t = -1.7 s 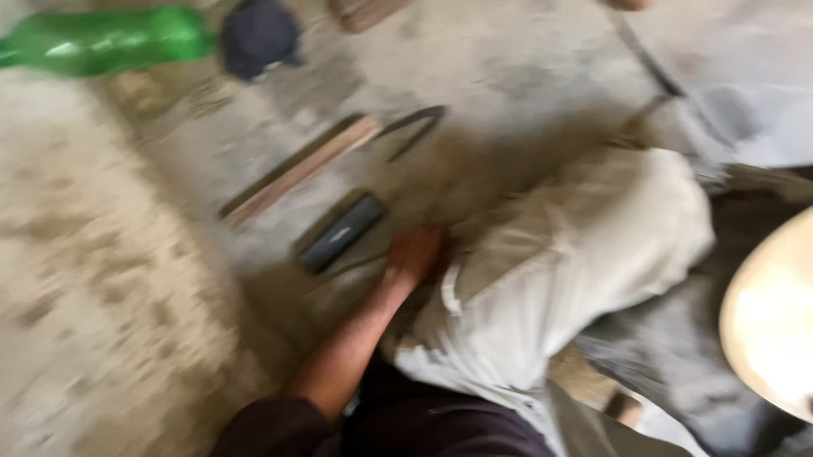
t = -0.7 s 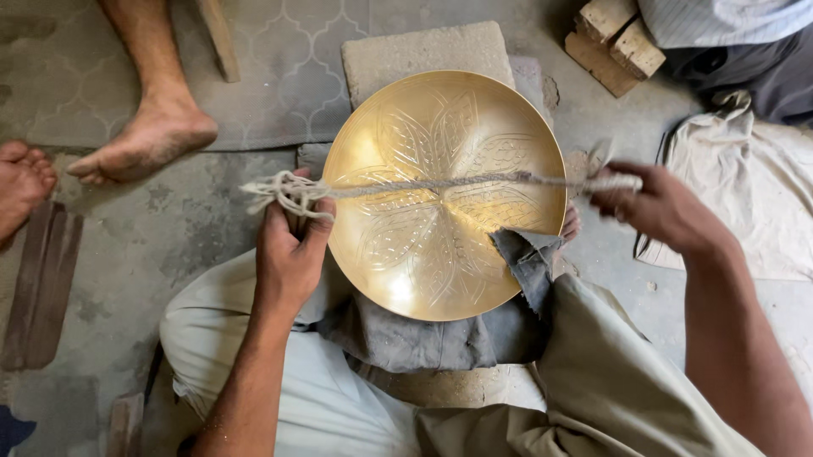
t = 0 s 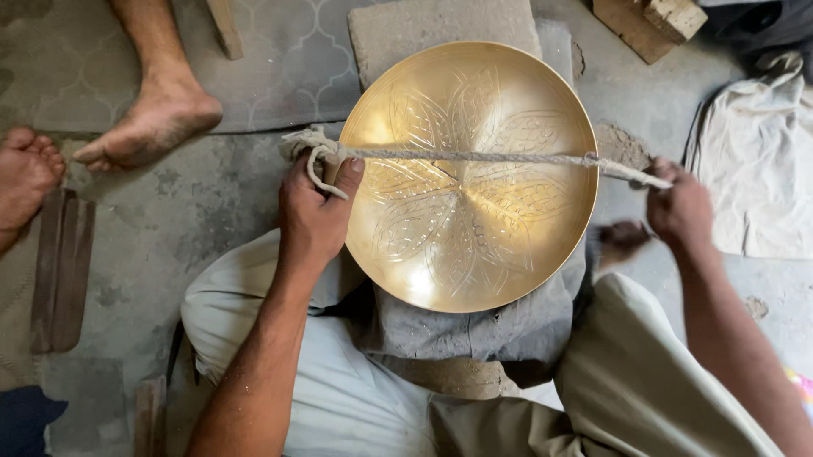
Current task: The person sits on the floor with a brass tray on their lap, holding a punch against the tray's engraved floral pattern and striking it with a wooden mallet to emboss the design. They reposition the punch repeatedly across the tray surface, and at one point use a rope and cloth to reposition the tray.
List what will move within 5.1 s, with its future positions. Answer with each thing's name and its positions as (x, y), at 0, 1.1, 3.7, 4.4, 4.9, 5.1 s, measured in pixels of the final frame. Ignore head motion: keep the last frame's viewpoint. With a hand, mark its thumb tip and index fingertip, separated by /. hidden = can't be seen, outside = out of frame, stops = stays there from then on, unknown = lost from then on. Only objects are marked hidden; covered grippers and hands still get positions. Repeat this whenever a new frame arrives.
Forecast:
engraved brass tray: (467, 176) (477, 202) (461, 216) (467, 220) stops
knotted white rope: (470, 156) (430, 118) (357, 137) stops
small metal punch: hidden (253, 184) hidden (433, 402) (367, 397) (319, 350)
grey cloth: (470, 333) (470, 333) (470, 333) (490, 369) (493, 358) (493, 358)
left hand: (363, 159)/(349, 164) (302, 173)/(272, 162) (249, 133)/(233, 132) (442, 377)/(450, 352) (386, 371)/(376, 360) (339, 332)/(328, 320)
right hand: (651, 153)/(629, 167) (591, 146)/(590, 167) (523, 247)/(539, 221) (479, 371)/(469, 344) (605, 385)/(614, 376) (638, 365)/(643, 346)

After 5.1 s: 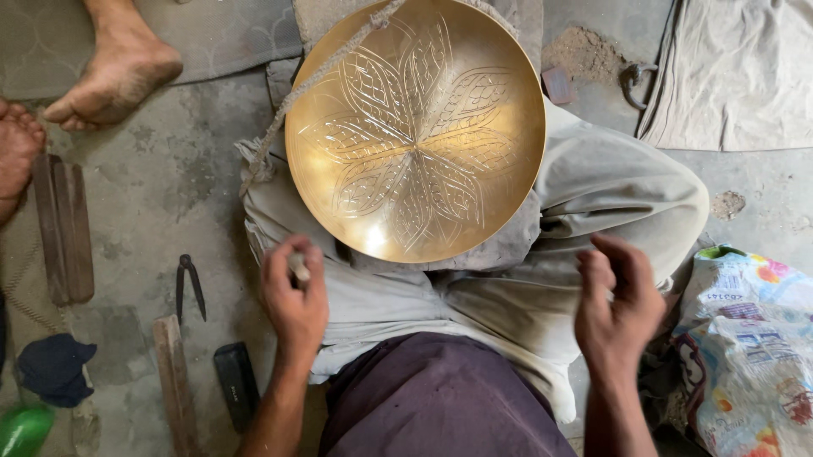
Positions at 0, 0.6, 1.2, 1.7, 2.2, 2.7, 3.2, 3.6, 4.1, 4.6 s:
engraved brass tray: (415, 129) (405, 123) (413, 124) (429, 110) (434, 101) stops
knotted white rope: (318, 74) (368, 69) (408, 232) (419, 237) (400, 242) stops
wooden mallet bar: hidden hidden hidden hidden hidden hidden (685, 287) (675, 230) (687, 255) (603, 226)
small metal punch: (299, 269) (298, 143) (287, 267) (317, 178) (332, 221) (278, 321) (286, 323) (274, 271) (428, 173) (460, 187)
left hand: (315, 252)/(305, 243) (318, 155)/(321, 136) (298, 270)/(290, 246) (327, 158)/(320, 169) (340, 191)/(334, 213) (285, 300)/(274, 296) (291, 307)/(284, 308) (286, 266)/(282, 262) (444, 191)/(428, 174) (450, 205)/(465, 174)
right hand: (588, 249)/(593, 233) (523, 125)/(570, 96) (501, 202)/(523, 168) (513, 223)/(518, 215) (519, 241)/(550, 197) (584, 260)/(574, 259) (656, 282)/(685, 288) (629, 243)/(648, 241) (624, 268)/(667, 259) (597, 254)/(629, 226)

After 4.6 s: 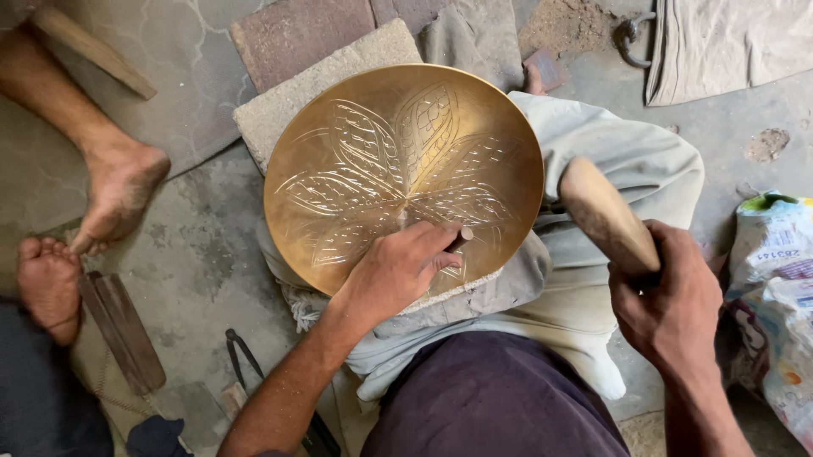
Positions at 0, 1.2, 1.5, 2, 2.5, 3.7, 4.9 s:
wooden mallet bar: (620, 235) (656, 213) (657, 214) (656, 224) (663, 250) (599, 265) (595, 276)
small metal punch: hidden hidden hidden (336, 295) (437, 223) (452, 244) (448, 245)
left hand: (452, 258)/(459, 225) (354, 341)/(340, 326) (344, 340)/(331, 331) (361, 313)/(337, 277) (454, 253)/(436, 213) (442, 257)/(462, 227) (446, 264)/(450, 230)
right hand: (619, 266)/(648, 231) (627, 245)/(642, 223) (628, 247)/(643, 228) (625, 260)/(639, 237) (624, 285)/(652, 271) (593, 275)/(608, 235) (601, 300)/(603, 239)

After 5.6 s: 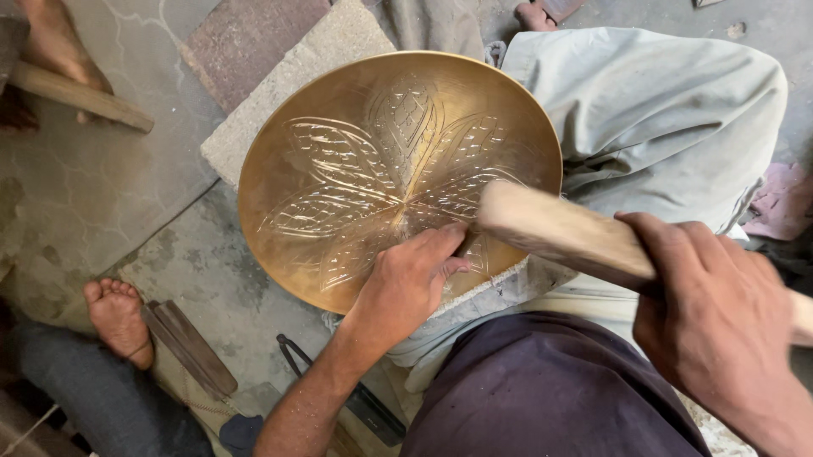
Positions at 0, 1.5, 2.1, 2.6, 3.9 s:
wooden mallet bar: (635, 256) (656, 248) (639, 198) (619, 227) (605, 239)
small metal punch: (466, 240) (413, 224) (453, 231) (455, 233) (465, 239)
left hand: (463, 262)/(463, 225) (444, 245)/(430, 221) (454, 248)/(456, 214) (454, 251)/(457, 219) (449, 262)/(456, 226)
right hand: (652, 292)/(638, 218) (637, 295)/(669, 232) (610, 254)/(634, 191) (623, 251)/(617, 190) (620, 271)/(621, 213)

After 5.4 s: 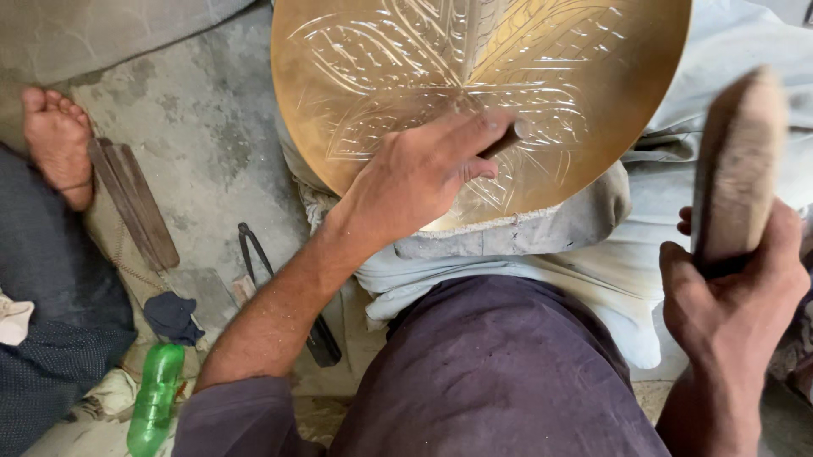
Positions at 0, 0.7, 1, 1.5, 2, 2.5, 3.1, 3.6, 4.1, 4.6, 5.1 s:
wooden mallet bar: (734, 190) (746, 155) (631, 167) (720, 158) (630, 174) (661, 169) (755, 17) (498, 43) (513, 85) (505, 67) (513, 103)
small metal punch: (504, 138) (493, 146) (495, 152) (500, 157) (508, 156) (511, 157) (429, 143) (419, 156) (444, 167) stops
left hand: (493, 169)/(512, 107) (462, 166)/(498, 127) (462, 175)/(493, 134) (460, 177)/(498, 140) (467, 173)/(502, 136) (468, 171)/(507, 138) (457, 156)/(422, 134) (450, 160)/(422, 150) (462, 165)/(437, 155) (464, 169)/(434, 147) (458, 170)/(432, 157)
right hand: (673, 249)/(736, 204) (661, 206)/(716, 151) (661, 211)/(714, 141) (654, 215)/(699, 152) (660, 225)/(688, 171) (660, 226)/(681, 174) (731, 130)/(769, 49) (619, 27)/outside (633, 60)/outside (642, 68)/outside (639, 90)/(570, 24)

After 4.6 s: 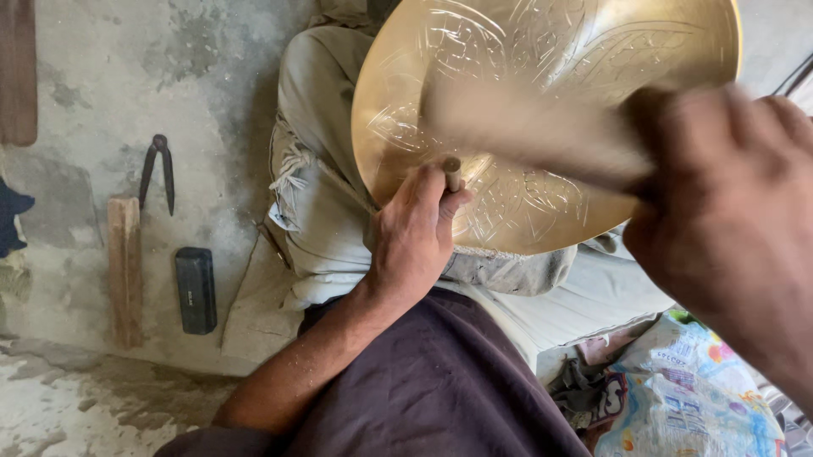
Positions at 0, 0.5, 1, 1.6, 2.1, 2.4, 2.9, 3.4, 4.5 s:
wooden mallet bar: (565, 133) (555, 164) (561, 151) (548, 158) (552, 159) (552, 154) (674, 120) (553, 142) (539, 144)
small metal punch: (452, 176) (452, 182) (451, 187) (450, 198) (452, 185) (450, 189) (427, 167) (441, 178) (436, 187)
left hand: (470, 195)/(451, 163) (466, 194)/(445, 171) (468, 198)/(443, 183) (470, 200)/(447, 188) (474, 201)/(450, 179) (474, 200)/(451, 178) (454, 185)/(430, 173) (459, 189)/(439, 162) (459, 197)/(438, 181)
right hand: (659, 186)/(637, 106) (649, 200)/(637, 130) (663, 187)/(633, 115) (631, 173)/(628, 113) (641, 188)/(627, 123) (637, 169)/(619, 121) (673, 192)/(665, 149) (658, 176)/(640, 115) (628, 176)/(619, 117)

